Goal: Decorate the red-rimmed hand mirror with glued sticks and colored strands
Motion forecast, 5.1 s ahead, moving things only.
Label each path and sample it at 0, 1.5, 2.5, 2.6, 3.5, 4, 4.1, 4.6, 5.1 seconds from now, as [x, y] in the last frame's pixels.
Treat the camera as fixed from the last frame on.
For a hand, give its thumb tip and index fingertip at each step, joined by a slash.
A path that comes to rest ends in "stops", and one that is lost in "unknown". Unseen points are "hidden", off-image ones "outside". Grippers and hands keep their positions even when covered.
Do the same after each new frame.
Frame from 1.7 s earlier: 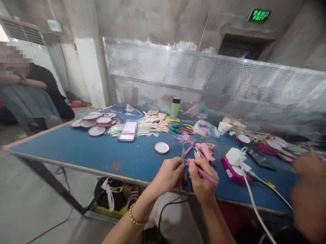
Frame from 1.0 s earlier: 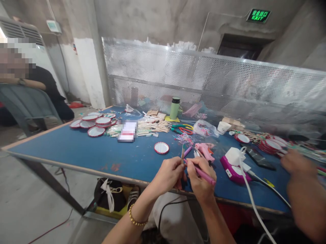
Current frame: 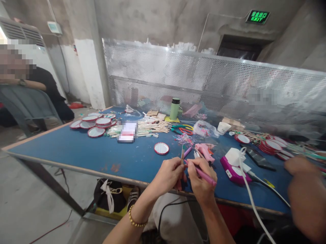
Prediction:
wooden stick with green tip: [182, 156] [179, 156] [181, 156] [181, 155] [174, 150] [172, 149] [172, 149] [181, 155] [182, 156]
pink marker: [202, 174] [221, 170] [190, 161] stops
purple marker: [187, 150] [187, 150] [187, 150] [187, 150] [197, 145] [191, 156] [195, 155] [217, 163] [215, 167]
left hand: [187, 165]/[185, 173] [185, 160]/[181, 165] [184, 163]/[182, 167] [184, 163]/[181, 167] [180, 154]/[176, 163] [178, 153]/[175, 161] [179, 153]/[176, 162] [189, 163]/[184, 166] [189, 165]/[187, 170]
right hand: [192, 161]/[188, 166] [211, 162]/[207, 160] [199, 153]/[193, 151] [203, 147]/[199, 143] [195, 144]/[190, 142] [196, 164]/[189, 167] [200, 163]/[192, 166] [201, 160]/[202, 160] unknown

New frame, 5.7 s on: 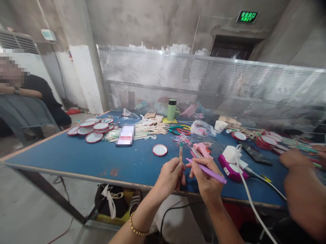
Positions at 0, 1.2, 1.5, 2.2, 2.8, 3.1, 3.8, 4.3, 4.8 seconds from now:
wooden stick with green tip: [181, 155] [188, 149] [190, 143] [183, 142] [186, 144] stops
purple marker: [208, 171] [213, 157] [214, 151] [206, 149] [204, 152] stops
left hand: [187, 162]/[185, 171] [199, 157]/[193, 162] [194, 152]/[192, 156] [192, 146]/[187, 153] [193, 148]/[189, 158] [192, 148]/[190, 157] [194, 149]/[188, 159] stops
right hand: [193, 162]/[192, 162] [198, 148]/[196, 150] [198, 144]/[197, 144] [194, 141]/[193, 143] [193, 145]/[192, 148] stops

